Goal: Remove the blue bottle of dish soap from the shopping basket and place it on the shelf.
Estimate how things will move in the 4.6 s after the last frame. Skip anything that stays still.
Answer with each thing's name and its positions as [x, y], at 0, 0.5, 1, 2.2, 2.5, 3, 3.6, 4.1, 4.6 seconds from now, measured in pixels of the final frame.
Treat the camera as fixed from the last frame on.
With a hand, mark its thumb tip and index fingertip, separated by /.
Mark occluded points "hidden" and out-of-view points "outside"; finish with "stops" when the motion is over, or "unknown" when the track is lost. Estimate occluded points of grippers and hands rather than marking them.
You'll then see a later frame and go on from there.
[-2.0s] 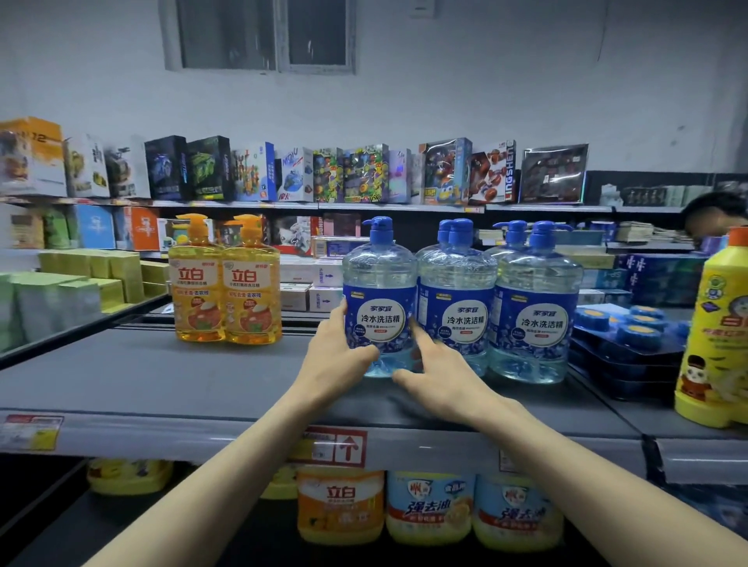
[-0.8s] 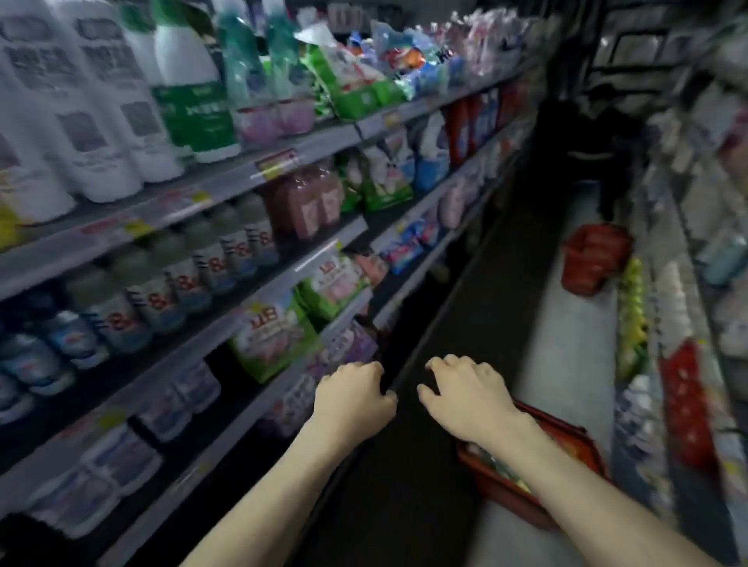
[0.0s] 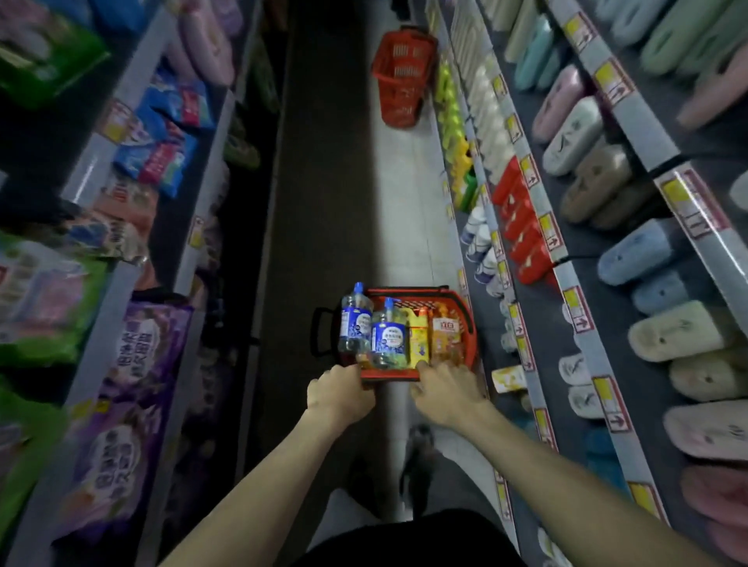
blue dish soap pump bottle: [355, 324] [355, 324] [355, 324] [355, 323] [356, 324] [347, 276] [297, 121] outside outside
left hand: [371, 388]/[367, 387] [357, 346]/[350, 346] [342, 330]/[334, 332] [364, 329]/[350, 322] [359, 328]/[355, 327] [342, 269]/[345, 275] [284, 93]/[285, 104] outside unknown
right hand: [415, 381]/[424, 371] [405, 337]/[410, 331] [370, 334]/[375, 331] [363, 324]/[369, 325] [359, 312]/[363, 319] [347, 264]/[349, 273] [292, 104]/[296, 110] outside unknown

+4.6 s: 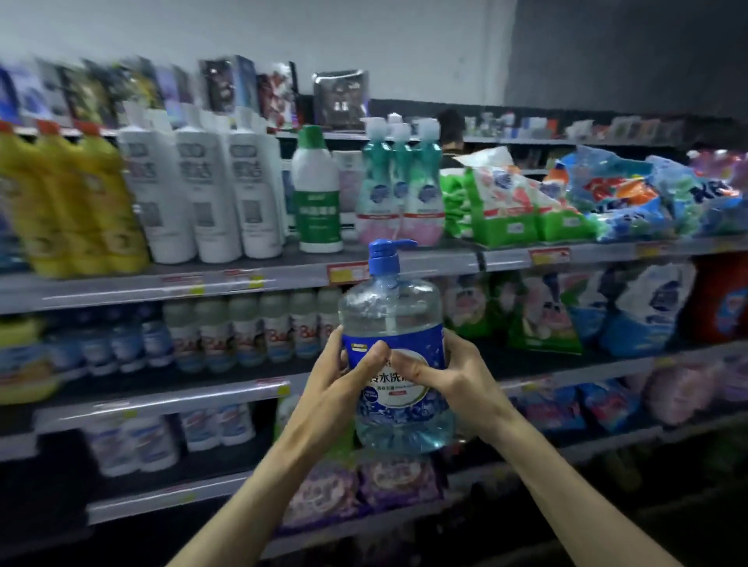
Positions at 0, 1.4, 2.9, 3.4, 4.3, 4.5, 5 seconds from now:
blue dish soap pump bottle: [395, 362] outside outside outside outside stops
left hand: [383, 352]/[383, 333] outside outside outside outside outside [122, 474]/[146, 447]
right hand: [395, 353]/[395, 332] outside outside outside outside outside [144, 470]/[198, 442]

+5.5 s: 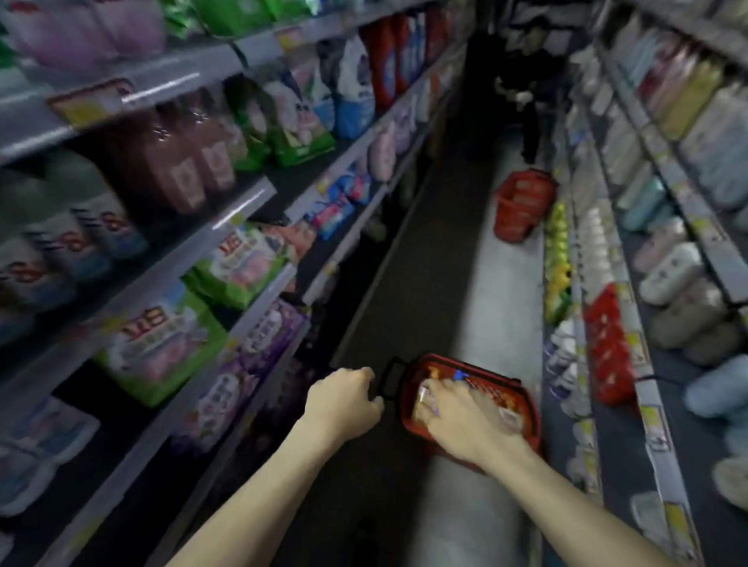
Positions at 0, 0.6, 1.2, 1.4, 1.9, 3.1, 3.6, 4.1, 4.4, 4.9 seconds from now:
blue dish soap pump bottle: [458, 379] [458, 379] [458, 379] [458, 379] [454, 392] [471, 377] [503, 297] [506, 235] [462, 229] [291, 241]
left hand: [381, 394]/[372, 373] [428, 387]/[424, 385] [452, 371]/[442, 374] [447, 383]/[437, 384] [447, 397]/[434, 389] [471, 362]/[458, 367] [496, 278]/[492, 287] [495, 204]/[498, 227] [443, 203]/[455, 218] [281, 219]/[267, 216]
right hand: [416, 402]/[425, 388] [468, 404]/[476, 400] [488, 383]/[492, 387] [484, 393]/[488, 397] [460, 407]/[466, 412] [463, 379]/[482, 385] [500, 289]/[514, 301] [513, 225]/[515, 224] [468, 219]/[466, 212] [296, 239]/[297, 198]

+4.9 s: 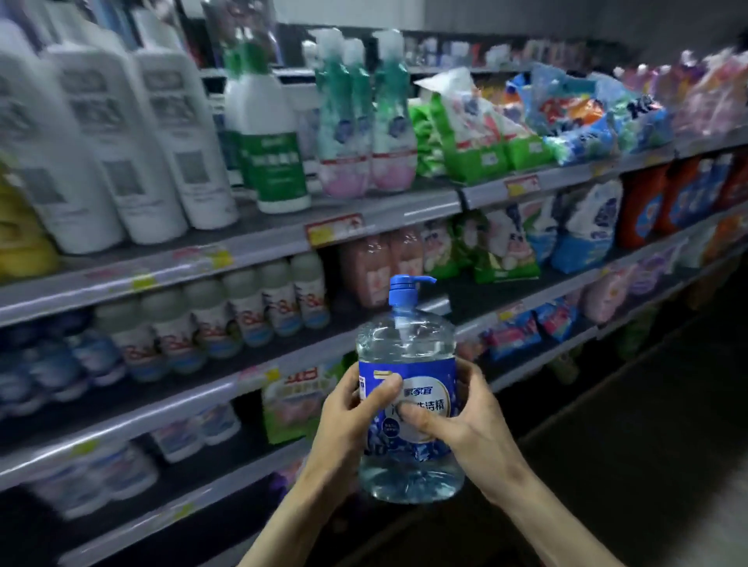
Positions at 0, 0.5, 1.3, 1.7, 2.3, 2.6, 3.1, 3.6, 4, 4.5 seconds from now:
blue dish soap pump bottle: [408, 403] [69, 393] outside outside outside outside outside outside outside outside
left hand: [403, 384]/[398, 368] [20, 383]/[44, 349] outside unknown
right hand: [403, 415]/[434, 364] [38, 423]/[98, 317] outside outside outside outside outside outside outside outside

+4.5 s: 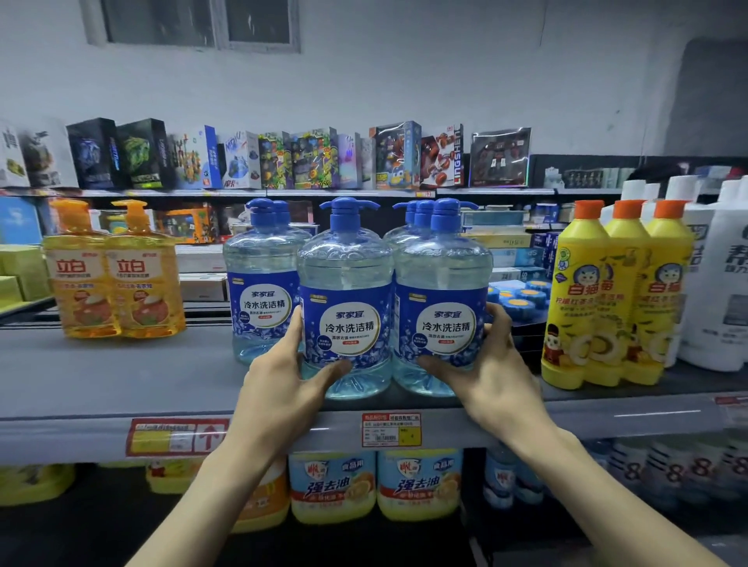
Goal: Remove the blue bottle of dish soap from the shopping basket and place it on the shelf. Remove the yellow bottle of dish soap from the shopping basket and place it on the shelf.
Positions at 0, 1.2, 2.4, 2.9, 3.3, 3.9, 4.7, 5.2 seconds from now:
left hand: [352, 360]/[302, 294] outside unknown
right hand: [418, 362]/[479, 306] outside unknown

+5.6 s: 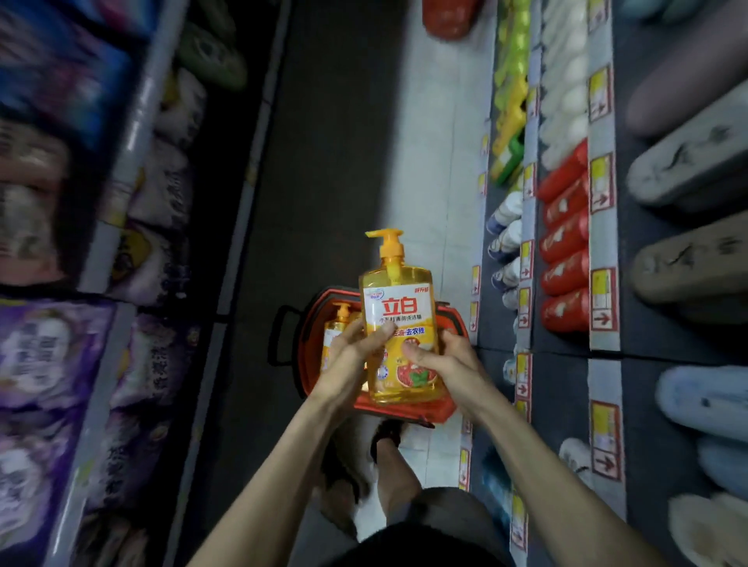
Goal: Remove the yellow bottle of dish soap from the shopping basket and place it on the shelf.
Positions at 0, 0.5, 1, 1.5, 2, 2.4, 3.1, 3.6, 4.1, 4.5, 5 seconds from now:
yellow dish soap pump bottle: [400, 327] [148, 450] hidden hidden hidden hidden hidden hidden hidden hidden hidden
left hand: [395, 333]/[394, 327] [53, 565]/[68, 475] unknown
right hand: [398, 352]/[404, 334] outside/[148, 455] unknown

